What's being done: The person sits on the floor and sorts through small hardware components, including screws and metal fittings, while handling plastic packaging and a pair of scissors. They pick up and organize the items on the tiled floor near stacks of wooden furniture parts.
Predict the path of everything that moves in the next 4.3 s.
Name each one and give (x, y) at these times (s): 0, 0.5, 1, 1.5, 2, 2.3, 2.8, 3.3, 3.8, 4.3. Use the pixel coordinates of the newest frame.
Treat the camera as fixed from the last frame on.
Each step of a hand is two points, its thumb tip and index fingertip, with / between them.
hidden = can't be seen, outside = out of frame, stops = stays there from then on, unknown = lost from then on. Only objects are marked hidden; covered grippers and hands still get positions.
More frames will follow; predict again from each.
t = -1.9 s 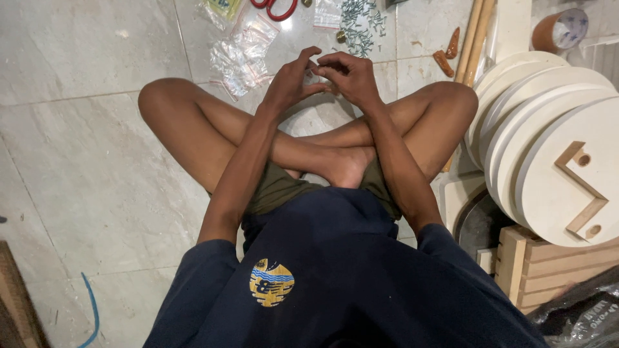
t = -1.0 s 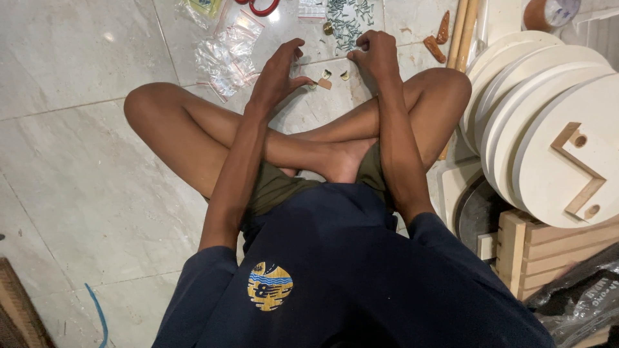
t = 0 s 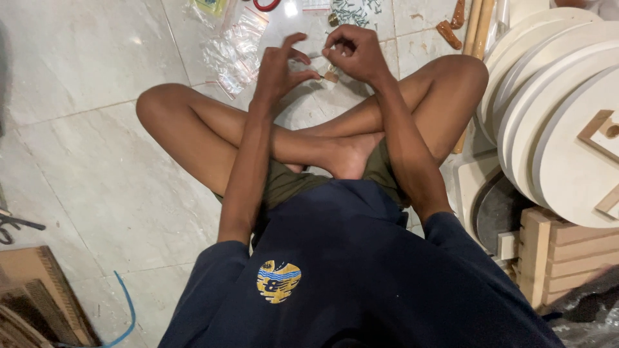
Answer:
left hand: (321, 77)/(305, 36) (325, 79)/(309, 38) (327, 79)/(309, 39) (326, 82)/(313, 45) (319, 72)/(306, 64) stops
right hand: (326, 50)/(327, 50) (363, 39)/(364, 32) (365, 51)/(369, 58) (338, 48)/(333, 48) (311, 66)/(307, 63) (341, 35)/(339, 29) (342, 48)/(354, 51) (352, 50)/(353, 53) (347, 56)/(348, 59) (326, 45)/(323, 41)

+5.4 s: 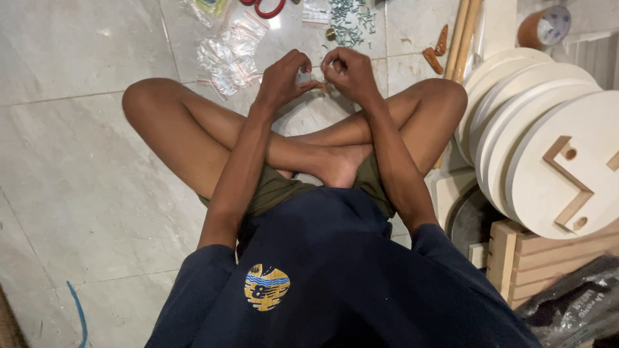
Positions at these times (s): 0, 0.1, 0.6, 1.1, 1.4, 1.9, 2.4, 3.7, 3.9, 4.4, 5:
right hand: (327, 67)/(325, 66) (314, 75)/(316, 71) (363, 53)/(366, 51) (350, 60)/(351, 62) (340, 60)/(342, 60) (351, 61)/(352, 61) (340, 65)/(341, 65) (355, 65)/(359, 68) (330, 61)/(325, 64) (376, 45)/(377, 45) (361, 54)/(358, 60)

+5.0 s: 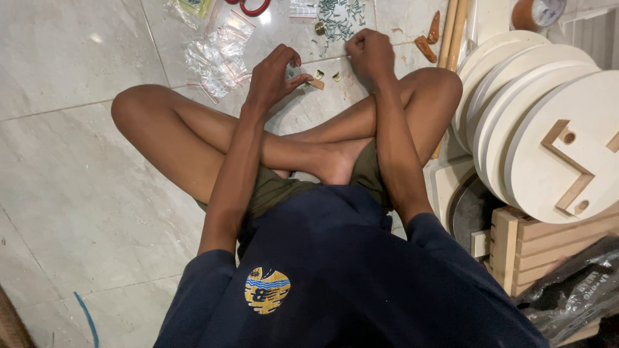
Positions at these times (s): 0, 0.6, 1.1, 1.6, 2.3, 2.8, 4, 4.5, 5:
small clear zip bag: (293, 72) (300, 71) (302, 65) (298, 70) (284, 57) outside hidden hidden hidden
small clear zip bag: hidden hidden hidden hidden hidden hidden (307, 59) (306, 72) (304, 68)
left hand: (311, 74)/(297, 66) (308, 72)/(299, 37) (301, 57)/(296, 58) (295, 58)/(293, 45) (280, 49)/(280, 34) (269, 72)/(251, 47) (297, 50)/(299, 53) (295, 51)/(310, 61) (296, 61)/(296, 61)
right hand: (352, 45)/(350, 51) (304, 65)/(306, 58) (310, 58)/(314, 54) (306, 68)/(307, 57) (284, 55)/(292, 51) outside (316, 56)/(315, 54) (306, 69)/(321, 74) (313, 67)/(314, 60)

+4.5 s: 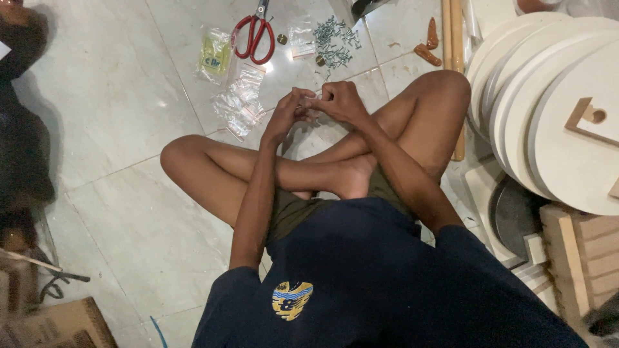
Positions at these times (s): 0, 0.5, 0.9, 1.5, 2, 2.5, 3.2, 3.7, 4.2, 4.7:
left hand: (297, 90)/(313, 94) (299, 98)/(299, 98) (294, 96)/(297, 105) (309, 101)/(309, 98) (303, 96)/(308, 95) (295, 94)/(291, 81) (307, 105)/(306, 92) (316, 115)/(312, 95) (323, 102)/(306, 98) (323, 102)/(309, 98)
right hand: (308, 102)/(323, 104) (313, 100)/(314, 94) (308, 103)/(318, 106) (306, 106)/(310, 96) (306, 108)/(307, 102) (306, 110)/(308, 106) (303, 118)/(302, 108) (305, 121)/(310, 109) (340, 67)/(341, 46) (344, 64)/(342, 61)

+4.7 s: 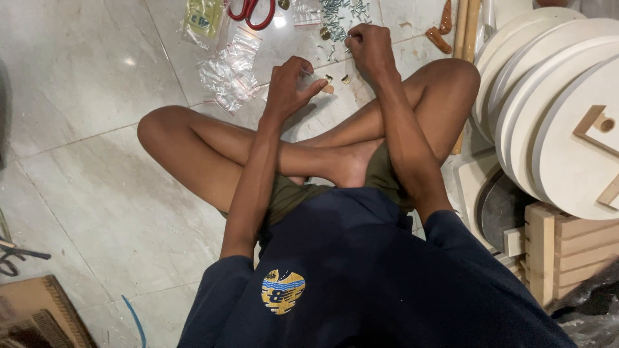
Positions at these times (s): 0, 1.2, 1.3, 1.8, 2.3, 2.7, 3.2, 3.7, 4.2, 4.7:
right hand: (349, 39)/(347, 36) (314, 76)/(309, 72) (311, 80)/(305, 72) (364, 49)/(370, 41) (372, 54)/(367, 60) (367, 64)/(369, 64) (326, 72)/(323, 66) (372, 51)/(371, 45) (357, 62)/(364, 73) (352, 54)/(358, 52)

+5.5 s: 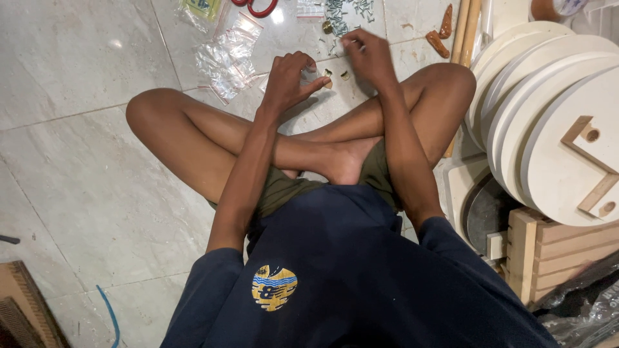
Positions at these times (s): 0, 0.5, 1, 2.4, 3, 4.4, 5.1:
right hand: (344, 42)/(341, 41) (339, 49)/(348, 49) (337, 59)/(339, 60) (333, 50)/(336, 44) (329, 54)/(335, 52) (352, 40)/(348, 35) (342, 54)/(347, 60)

